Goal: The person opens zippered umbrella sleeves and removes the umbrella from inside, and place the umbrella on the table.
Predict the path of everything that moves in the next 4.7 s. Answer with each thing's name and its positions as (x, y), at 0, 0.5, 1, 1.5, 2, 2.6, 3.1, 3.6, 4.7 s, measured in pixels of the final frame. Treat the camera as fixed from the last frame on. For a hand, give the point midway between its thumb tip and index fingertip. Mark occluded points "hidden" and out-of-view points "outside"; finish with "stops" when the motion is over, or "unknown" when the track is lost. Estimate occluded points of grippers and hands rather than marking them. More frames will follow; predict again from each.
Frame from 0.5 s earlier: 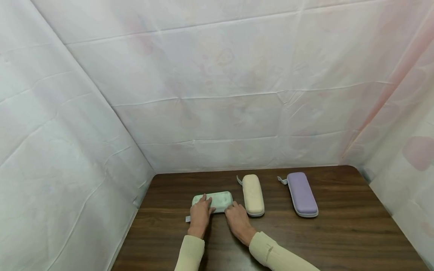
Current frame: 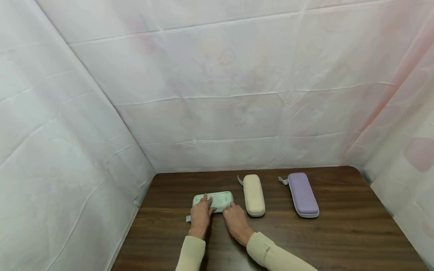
right hand: (226, 218) (224, 219) (223, 219) (221, 219) (221, 218) (219, 218) (216, 219) (213, 219) (216, 207)

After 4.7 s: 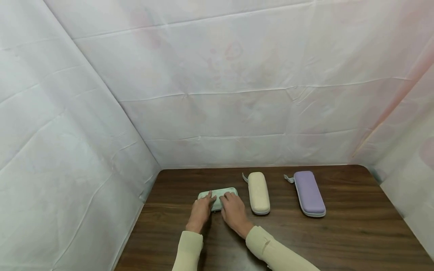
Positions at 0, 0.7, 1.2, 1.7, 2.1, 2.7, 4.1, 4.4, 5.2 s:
left hand: (213, 201) (215, 202) (216, 203) (215, 201) (216, 199) (218, 200) (220, 202) stops
right hand: (220, 204) (224, 202) (225, 205) (225, 208) (225, 209) (226, 212) (223, 216) stops

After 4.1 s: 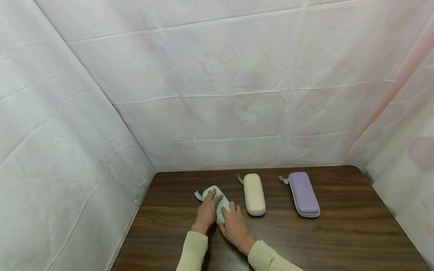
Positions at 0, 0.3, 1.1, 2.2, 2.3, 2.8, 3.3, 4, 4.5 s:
left hand: (216, 204) (217, 203) (219, 203) (222, 205) (221, 205) (222, 204) (222, 204) (220, 203) (223, 210)
right hand: (219, 218) (219, 218) (219, 219) (218, 221) (218, 221) (218, 221) (219, 221) (218, 222) (230, 214)

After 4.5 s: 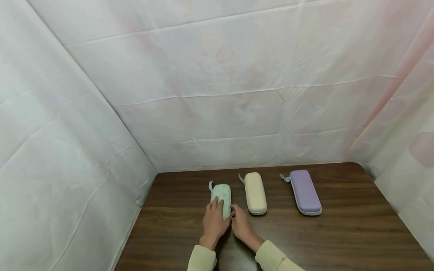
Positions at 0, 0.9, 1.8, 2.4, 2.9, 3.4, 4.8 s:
mint green zippered umbrella case: (220, 205) (218, 204) (213, 203) stops
left hand: (225, 210) (212, 204) (203, 204) (203, 204) (204, 205) (204, 205) (192, 207)
right hand: (231, 214) (230, 212) (216, 210) (216, 206) (218, 205) (219, 203) (227, 194)

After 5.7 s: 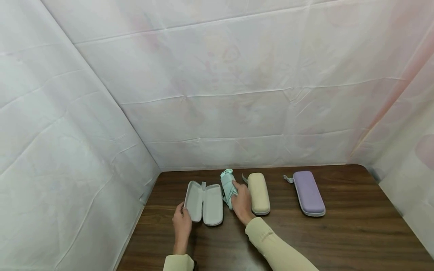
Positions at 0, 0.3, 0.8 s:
right hand: (234, 189) (232, 191) (225, 197)

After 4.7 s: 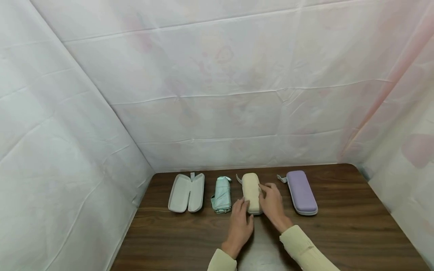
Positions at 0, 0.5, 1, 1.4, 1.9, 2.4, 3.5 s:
cream zippered umbrella case: (252, 193) (252, 193) (253, 195) (253, 198) (253, 199) (253, 201) (254, 203)
left hand: (250, 210) (259, 211) (257, 213) (255, 214) (255, 211) (253, 214) (252, 217)
right hand: (260, 189) (265, 190) (269, 192) (272, 191) (272, 185) (267, 185) (258, 188)

